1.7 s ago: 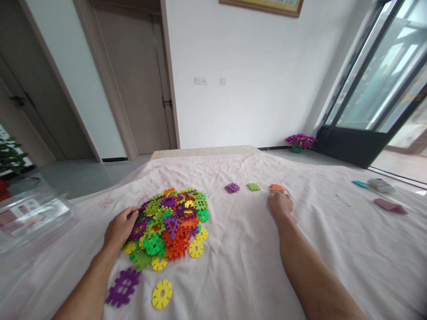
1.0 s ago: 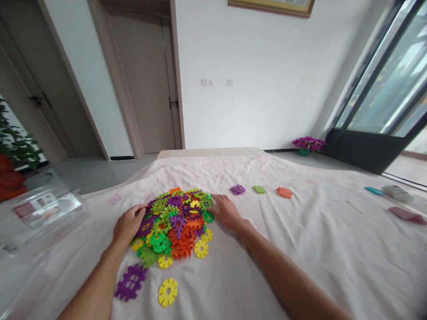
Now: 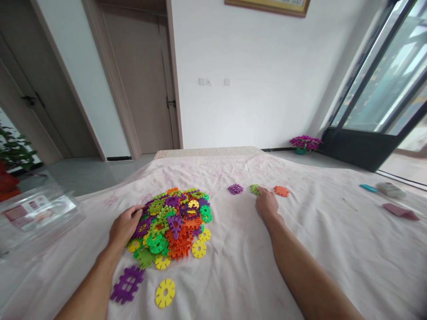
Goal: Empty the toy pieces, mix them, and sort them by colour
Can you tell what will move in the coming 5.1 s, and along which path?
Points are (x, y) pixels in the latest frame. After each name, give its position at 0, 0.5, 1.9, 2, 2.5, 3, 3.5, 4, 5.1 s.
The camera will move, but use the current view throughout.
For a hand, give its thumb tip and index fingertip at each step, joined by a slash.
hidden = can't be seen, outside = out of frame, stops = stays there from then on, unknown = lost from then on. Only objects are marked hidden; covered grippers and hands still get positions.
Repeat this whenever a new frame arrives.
green slotted disc: (206, 212) (206, 212) (206, 212) (206, 212) (206, 212) (211, 203) (227, 204) stops
right hand: (261, 197)/(255, 190) (254, 195)/(249, 189) (258, 195)/(253, 189) (258, 196)/(254, 193) (214, 205)/(216, 203) (216, 201)/(218, 203) (233, 201)/(231, 201) (208, 219)/(211, 214) (207, 208)/(207, 198)

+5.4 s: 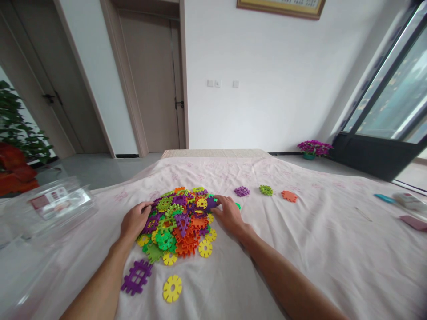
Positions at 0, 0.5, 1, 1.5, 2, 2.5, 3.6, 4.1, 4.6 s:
purple gear piece: (211, 203) (241, 189) stops
yellow slotted disc: (202, 204) (202, 204) (202, 204) (209, 209) (237, 194) (260, 204) stops
orange gear piece: hidden (202, 202) (202, 202) (202, 202) (202, 202) (202, 202) (207, 201) (268, 188) (290, 196)
right hand: (214, 209)/(213, 198) (247, 192)/(246, 188) (247, 198)/(242, 192) (211, 213)/(210, 205) (242, 194)/(239, 193) (268, 203)/(264, 203) (213, 206)/(209, 205) (274, 190)/(273, 187) (291, 200)/(295, 193)

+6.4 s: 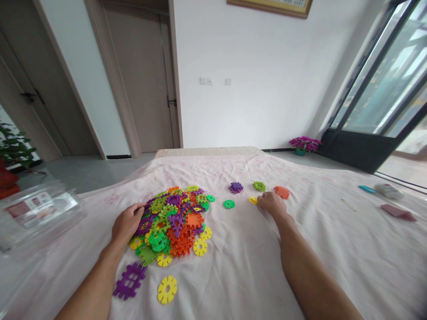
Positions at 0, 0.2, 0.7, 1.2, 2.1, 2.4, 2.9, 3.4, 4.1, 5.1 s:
purple gear piece: (197, 210) (197, 210) (197, 210) (202, 204) (232, 186) stops
yellow slotted disc: (205, 217) (205, 217) (205, 217) (205, 217) (205, 217) (205, 217) (221, 196) (250, 197) (255, 200) (255, 200)
orange gear piece: (194, 220) (194, 220) (194, 220) (194, 220) (194, 220) (194, 220) (194, 220) (194, 220) (194, 220) (278, 190)
right hand: (262, 199)/(262, 203) (260, 196)/(261, 200) (214, 208)/(209, 202) (206, 208)/(200, 205) (237, 193)/(232, 182) (217, 208)/(215, 205) (225, 196)/(221, 195) (246, 197)/(247, 194) (210, 223)/(205, 209) (282, 194)/(281, 192)

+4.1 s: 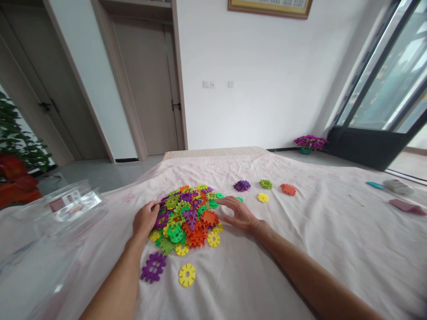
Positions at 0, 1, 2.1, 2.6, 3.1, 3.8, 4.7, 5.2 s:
orange gear piece: (209, 217) (284, 187) (289, 188) (289, 188) hidden hidden hidden hidden
orange square grid piece: hidden (209, 222) (216, 210) (273, 185) (287, 189) stops
yellow slotted disc: (218, 228) (218, 228) (218, 228) (218, 228) (218, 228) (218, 226) (263, 197) (264, 198)
right hand: (222, 218)/(217, 205) (289, 191)/(287, 189) (222, 212)/(217, 214) (277, 188)/(276, 186) (273, 189)/(273, 184) (220, 232)/(218, 221) (261, 197)/(260, 193) (237, 204)/(234, 202)

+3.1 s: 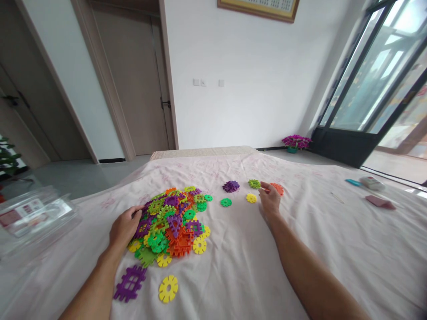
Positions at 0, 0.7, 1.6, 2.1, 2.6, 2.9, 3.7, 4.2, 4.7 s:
yellow slotted disc: (206, 232) (205, 231) (251, 197) stops
purple spoked wheel piece: (195, 228) (195, 228) (195, 228) (195, 228) (197, 226) (207, 208) (223, 186) stops
right hand: (261, 189)/(261, 184) (206, 237)/(205, 225) (249, 197)/(249, 193) (225, 205)/(222, 204) (200, 229)/(199, 221) (212, 205)/(211, 208) (231, 196)/(229, 190) (218, 206)/(213, 199) (214, 207)/(211, 205)

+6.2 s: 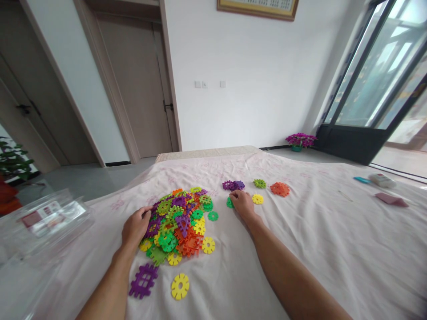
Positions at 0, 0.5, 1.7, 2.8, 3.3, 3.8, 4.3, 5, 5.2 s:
lime green spoked wheel piece: (206, 199) (206, 199) (247, 178) (260, 183) stops
green slotted disc: (213, 216) (213, 216) (213, 216) (213, 216) (213, 216) (213, 216) (231, 198) (232, 203) hidden
right hand: (233, 197)/(231, 197) (213, 201)/(211, 195) (254, 179)/(250, 184) (267, 190)/(265, 185) (222, 206)/(218, 205) (215, 217)/(215, 211) (235, 195)/(233, 196) (236, 196)/(234, 197) (225, 200)/(222, 200)

